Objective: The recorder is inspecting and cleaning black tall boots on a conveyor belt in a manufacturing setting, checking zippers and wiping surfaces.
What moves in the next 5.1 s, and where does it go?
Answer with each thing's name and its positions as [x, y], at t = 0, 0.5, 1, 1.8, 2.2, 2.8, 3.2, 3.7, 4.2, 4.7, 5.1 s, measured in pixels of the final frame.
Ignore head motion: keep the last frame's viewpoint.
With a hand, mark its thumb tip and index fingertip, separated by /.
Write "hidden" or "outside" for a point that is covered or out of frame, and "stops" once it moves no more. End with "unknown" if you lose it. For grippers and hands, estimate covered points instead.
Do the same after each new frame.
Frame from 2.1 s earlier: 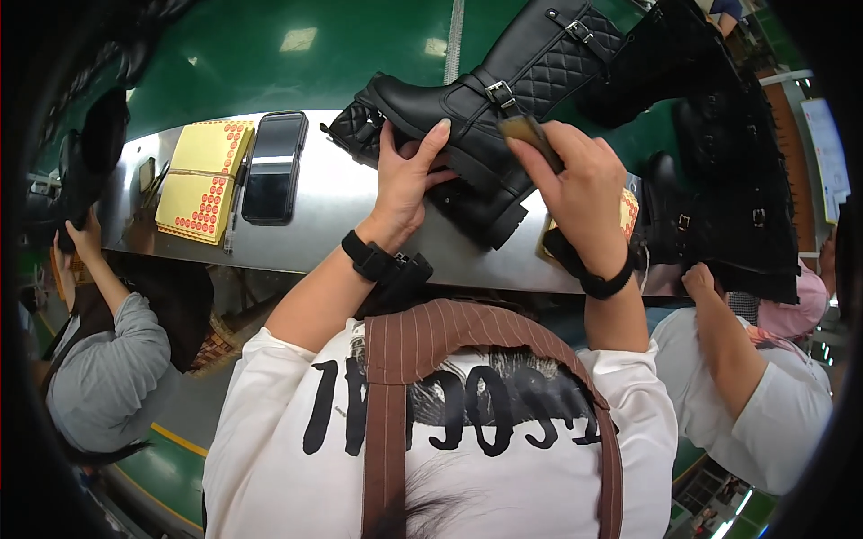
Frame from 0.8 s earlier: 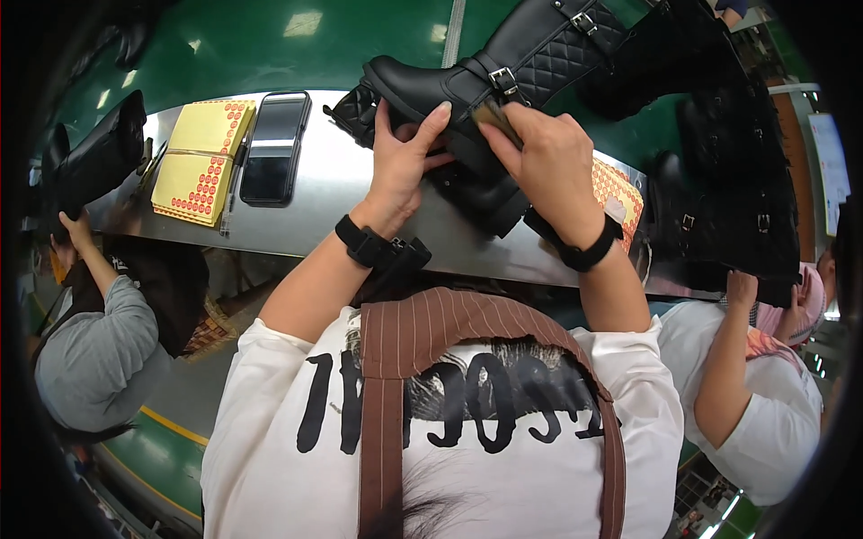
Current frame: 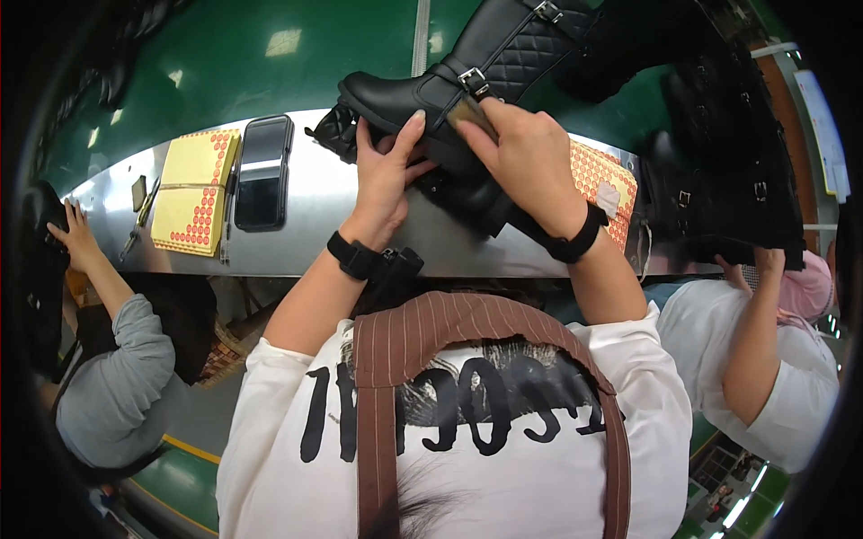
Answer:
black quilted tall boot: [483, 74] [491, 75] [486, 67] [341, 49] [149, 69] [302, 49] [440, 117] [486, 148] outside outside outside
black quilted tall boot: [452, 189] [452, 189] [452, 189] [452, 189] [438, 153] [444, 38] [572, 197] [700, 214] outside outside outside
small tan cleaning block: [468, 115] [475, 128] [510, 164] [537, 201] stops
left hand: [426, 119]/[386, 105] [428, 121]/[387, 107] [425, 120]/[383, 106] [273, 123]/[319, 93] [234, 142]/[291, 105] [343, 120]/[390, 106] [370, 146]/[412, 144] [435, 164]/[471, 180] [372, 129]/[401, 127] [377, 135]/[407, 136] [377, 124]/[406, 128]
right hand: [466, 129]/[488, 134] [471, 137]/[494, 138] [494, 161]/[514, 161] [544, 149]/[576, 127] [534, 125]/[554, 115] [516, 95]/[499, 77] [514, 190]/[489, 135] [487, 214]/[462, 157] outside outside [472, 64]/[480, 57]

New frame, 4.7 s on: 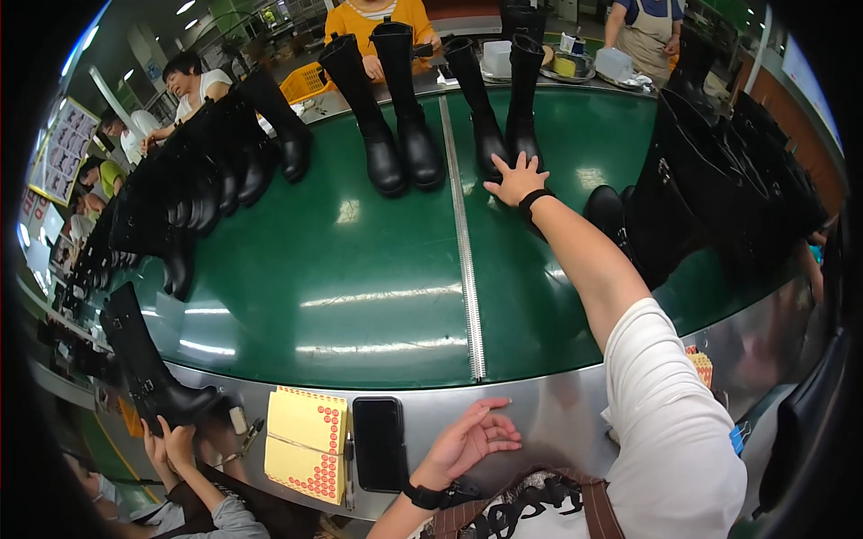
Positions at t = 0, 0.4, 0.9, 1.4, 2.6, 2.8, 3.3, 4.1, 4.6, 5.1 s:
black quilted tall boot: [522, 105] [535, 151] stops
black quilted tall boot: [481, 110] [499, 149] stops
black quilted tall boot: [654, 216] [654, 216] [654, 216] [654, 216] [638, 204] [604, 299] [389, 388] outside outside outside
black quilted tall boot: [694, 202] [694, 202] [694, 202] [694, 202] [681, 193] [708, 315] [670, 378] [691, 503] stops
left hand: [482, 411]/[507, 403] [480, 398]/[506, 396] [613, 446]/[614, 412] [616, 441]/[613, 410] [562, 418]/[546, 399] [588, 428]/[532, 361] [473, 445]/[459, 426] outside outside outside
right hand: [487, 177]/[497, 152] [564, 356]/[567, 330] [674, 409]/[676, 398] [670, 418]/[670, 408] [633, 210]/[644, 222] [611, 389]/[628, 371] [605, 442]/[608, 416] [542, 508]/[559, 440] [535, 443]/[516, 451] [530, 447]/[511, 451]

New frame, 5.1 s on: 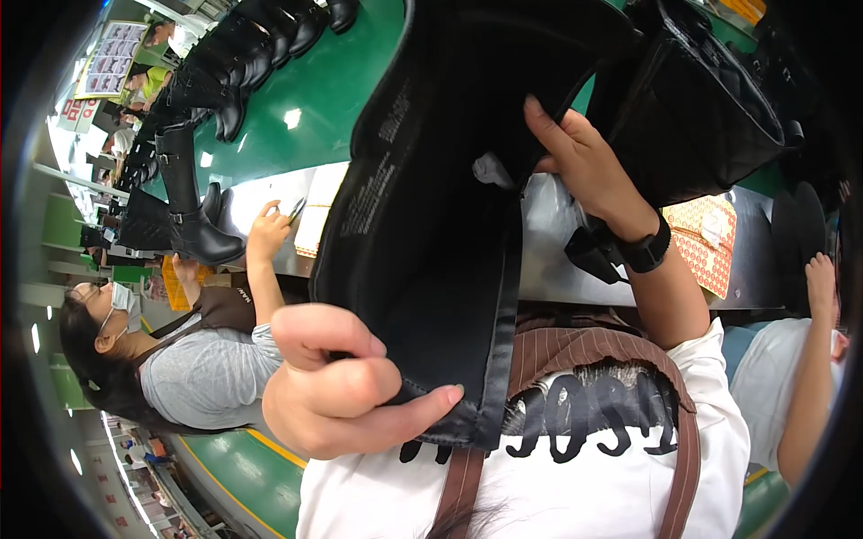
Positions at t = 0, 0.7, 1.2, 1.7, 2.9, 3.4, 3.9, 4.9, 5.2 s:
black quilted tall boot: [431, 229] [393, 139] [405, 135] [393, 147] [405, 149] stops
black quilted tall boot: [681, 115] [681, 115] [681, 115] [681, 115] [689, 162] [660, 121] [671, 124] stops
left hand: [405, 403]/[447, 394] [473, 223]/[367, 182] [469, 233]/[407, 196] [484, 244]/[442, 215] [562, 203]/[554, 159] [579, 204]/[560, 165] [586, 209]/[567, 171] [572, 182]/[574, 193] [567, 177]/[574, 200]
right hand: [528, 98]/[520, 139] [512, 203]/[523, 197] [491, 213]/[499, 224] [490, 196]/[497, 227] [694, 255]/[759, 266] unknown

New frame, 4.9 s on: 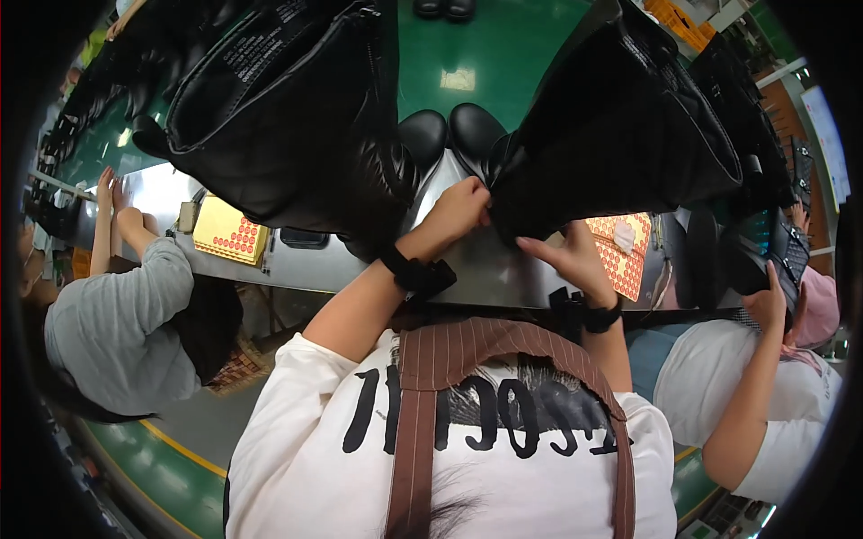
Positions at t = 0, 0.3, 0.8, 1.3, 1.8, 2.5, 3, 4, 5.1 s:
black quilted tall boot: [317, 135] [317, 135] [317, 135] [317, 135] [323, 103] [464, 51] [631, 218] [452, 15] [446, 14]
black quilted tall boot: [600, 141] [598, 138] [578, 133] [584, 128] [617, 132] [369, 150] [558, 77] [549, 50] [555, 39]
left hand: [484, 189]/[485, 200] [479, 184]/[485, 207] [510, 81]/[513, 146] [411, 303]/[385, 296] [391, 186]/[386, 167] [429, 191]/[425, 154] [440, 127]/[435, 87] [395, 112]/[429, 105] [390, 105]/[419, 98]
right hand: [528, 242]/[541, 198] [503, 229]/[518, 199] [504, 224]/[524, 198] [508, 233]/[522, 195] [532, 199]/[533, 180] [527, 148]/[556, 117] [659, 160]/[629, 126] [571, 147]/[547, 133] [579, 137]/[556, 131]

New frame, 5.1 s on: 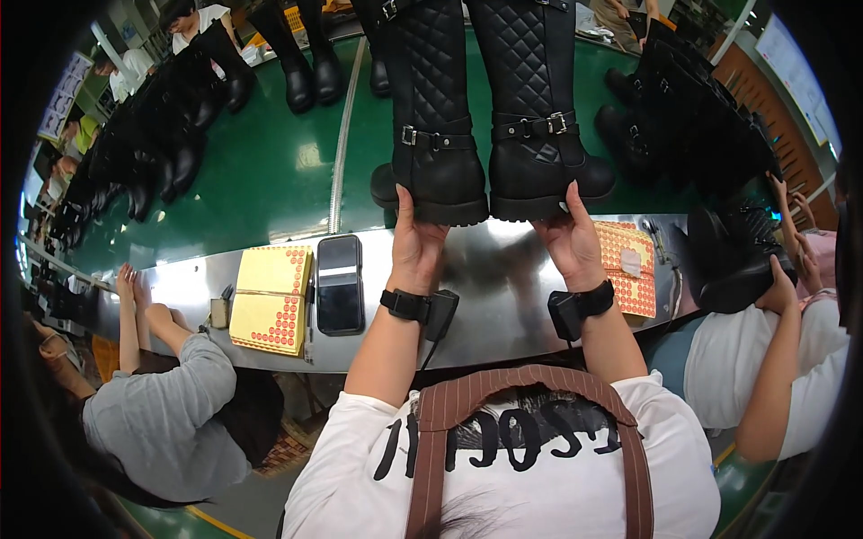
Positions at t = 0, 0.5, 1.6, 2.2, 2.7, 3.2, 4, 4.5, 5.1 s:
black quilted tall boot: [431, 94] [433, 91] [439, 97] [438, 90] [433, 89] [371, 124] [335, 124] [352, 126] [361, 122]
black quilted tall boot: [533, 88] [542, 90] [545, 91] [547, 88] [542, 92] [451, 106] [430, 100] stops
left hand: [396, 188]/[420, 173] [405, 195]/[407, 177] [404, 189]/[415, 174] [407, 193]/[410, 177] [403, 193]/[424, 176] [442, 216]/[484, 214] [398, 222]/[436, 208] [400, 218]/[439, 203] [397, 215]/[437, 199]
right hand: [574, 182]/[551, 179] [575, 196]/[557, 185] [579, 190]/[561, 190] [580, 199]/[561, 190] [575, 200]/[551, 187] [510, 217]/[523, 187] [645, 263]/[648, 261] stops

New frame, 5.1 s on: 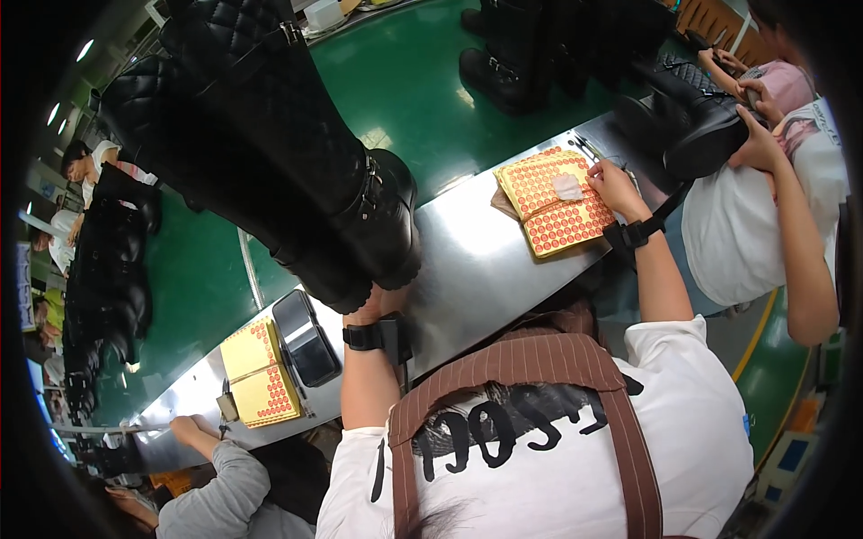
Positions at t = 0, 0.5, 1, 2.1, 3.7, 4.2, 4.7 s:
black quilted tall boot: [243, 195] [267, 173] [275, 157] [312, 143] [275, 53] [275, 53] hidden
black quilted tall boot: [297, 141] [328, 128] [342, 110] [378, 116] [306, 33] [306, 33] hidden
small round red sticker: [588, 175] [583, 154] [127, 39] hidden hidden hidden hidden
black quilted tall boot: [515, 65] [515, 65] [515, 65] hidden [471, 30] [440, 31] [329, 179]
black quilted tall boot: hidden hidden hidden hidden [534, 35] [505, 26] [465, 157]
left hand: [319, 257]/[347, 224] [313, 248]/[340, 210] [299, 243]/[320, 192] [321, 236]/[349, 195] [355, 236]/[373, 223] [379, 223]/[380, 208] [417, 263]/[360, 235]
right hand: [588, 178]/[592, 176] [580, 150]/[588, 147] [130, 22]/[152, 12] [260, 26]/outside outside outside [459, 134]/outside

